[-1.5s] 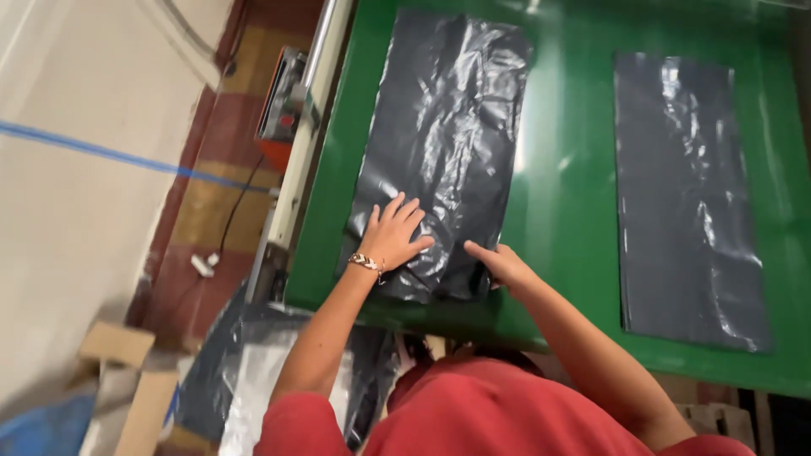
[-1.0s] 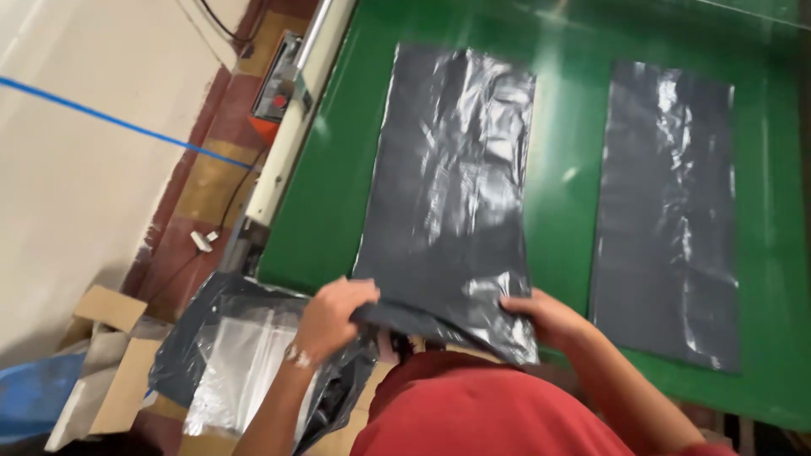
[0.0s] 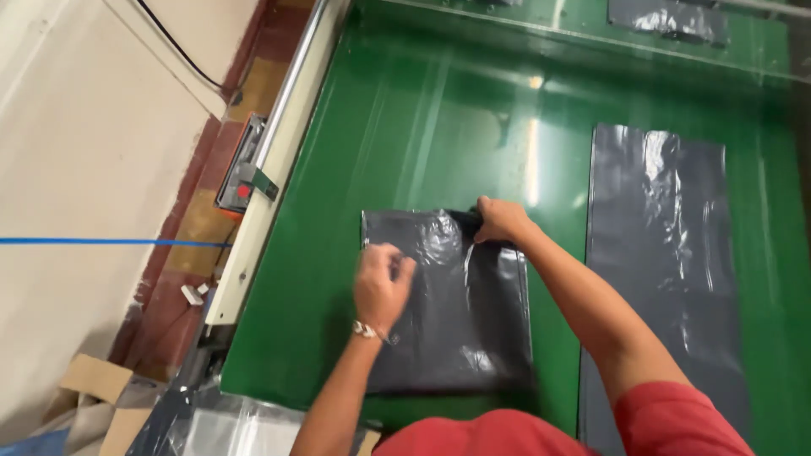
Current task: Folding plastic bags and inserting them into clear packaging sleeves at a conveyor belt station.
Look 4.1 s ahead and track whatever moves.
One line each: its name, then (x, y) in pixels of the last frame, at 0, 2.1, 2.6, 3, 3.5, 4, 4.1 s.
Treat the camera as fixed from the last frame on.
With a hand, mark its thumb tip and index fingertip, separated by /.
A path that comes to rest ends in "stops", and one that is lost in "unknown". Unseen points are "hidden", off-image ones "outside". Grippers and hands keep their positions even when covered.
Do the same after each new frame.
dark gray plastic bag stack: (446, 301) (462, 338) stops
left hand: (409, 259)/(400, 256) outside outside outside outside outside outside

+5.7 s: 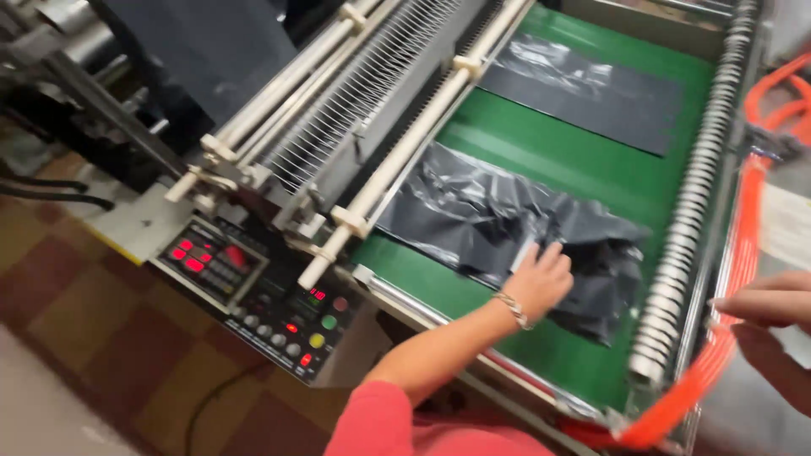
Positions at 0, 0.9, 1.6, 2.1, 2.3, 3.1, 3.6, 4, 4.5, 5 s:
wrinkled dark gray plastic bags: (509, 234) (504, 212) (505, 214) (509, 214) (509, 211) (504, 213) (501, 204) (501, 210) (500, 202) (498, 204)
left hand: (563, 285)/(562, 278) (519, 212)/(518, 213) (547, 256)/(545, 242) (522, 227)/(525, 226) (518, 224)/(521, 218) (523, 235)/(525, 231) (524, 234)/(526, 229) (525, 233)/(526, 231) (540, 246)/(547, 238) (548, 265)/(543, 261)

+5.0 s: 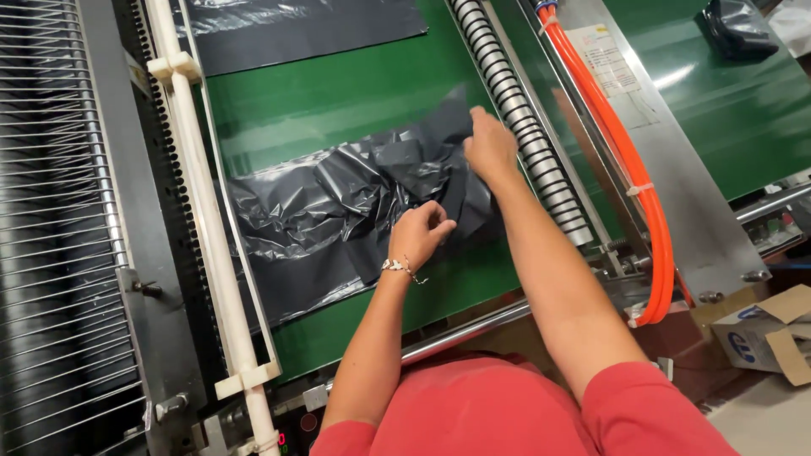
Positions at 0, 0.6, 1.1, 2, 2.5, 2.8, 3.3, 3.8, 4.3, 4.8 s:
wrinkled dark gray plastic bags: (362, 209) (360, 212) (369, 210) (375, 199) (375, 203) (370, 201) (386, 207) (391, 203) stops
left hand: (453, 226)/(444, 224) (426, 214)/(413, 198) (400, 212)/(390, 194) (319, 212)/(301, 208) (296, 223)/(278, 211) (341, 200)/(325, 183) (413, 203)/(401, 180) (282, 230)/(242, 238) (259, 251)/(242, 269) (303, 236)/(249, 244)
right hand: (464, 143)/(469, 116) (429, 177)/(433, 144) (492, 163)/(500, 136) (405, 165)/(410, 160) (482, 164)/(489, 140) (474, 149)/(477, 122) (406, 192)/(402, 172) (412, 197)/(420, 161) (440, 181)/(466, 158) (454, 175)/(483, 160)

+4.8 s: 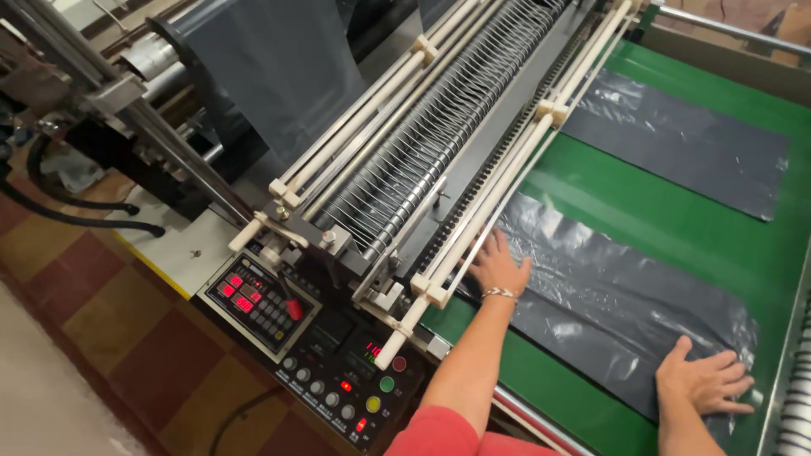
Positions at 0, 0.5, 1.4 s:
left hand: (528, 257)/(493, 230) (567, 285)/(539, 244) (580, 347)/(583, 310)
right hand: (688, 339)/(733, 357) (636, 326)/(676, 326) (560, 374)/(560, 364)

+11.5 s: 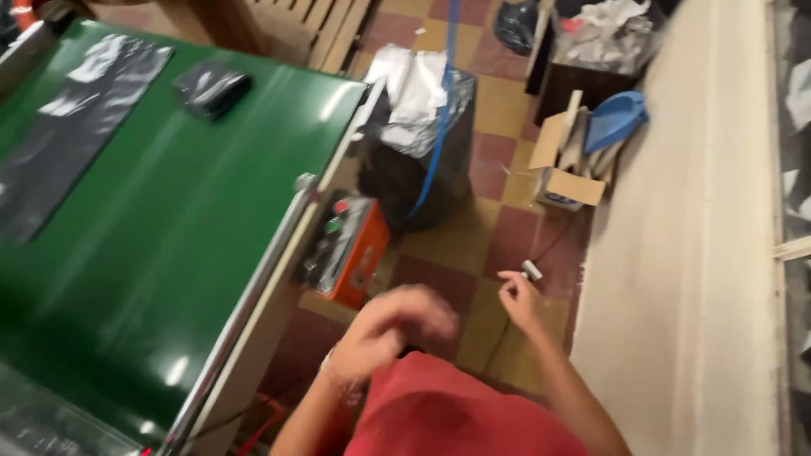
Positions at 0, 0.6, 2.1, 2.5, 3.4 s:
dark gray plastic bag stack: (73, 124) (73, 124) (73, 124) (73, 124) (74, 92)
left hand: (412, 344)/(437, 324) (430, 55)/(411, 48) outside outside (129, 6)/(127, 14)
right hand: (503, 290)/(499, 274) (488, 80)/(478, 66) outside (123, 19)/(110, 17) (53, 5)/(53, 10)

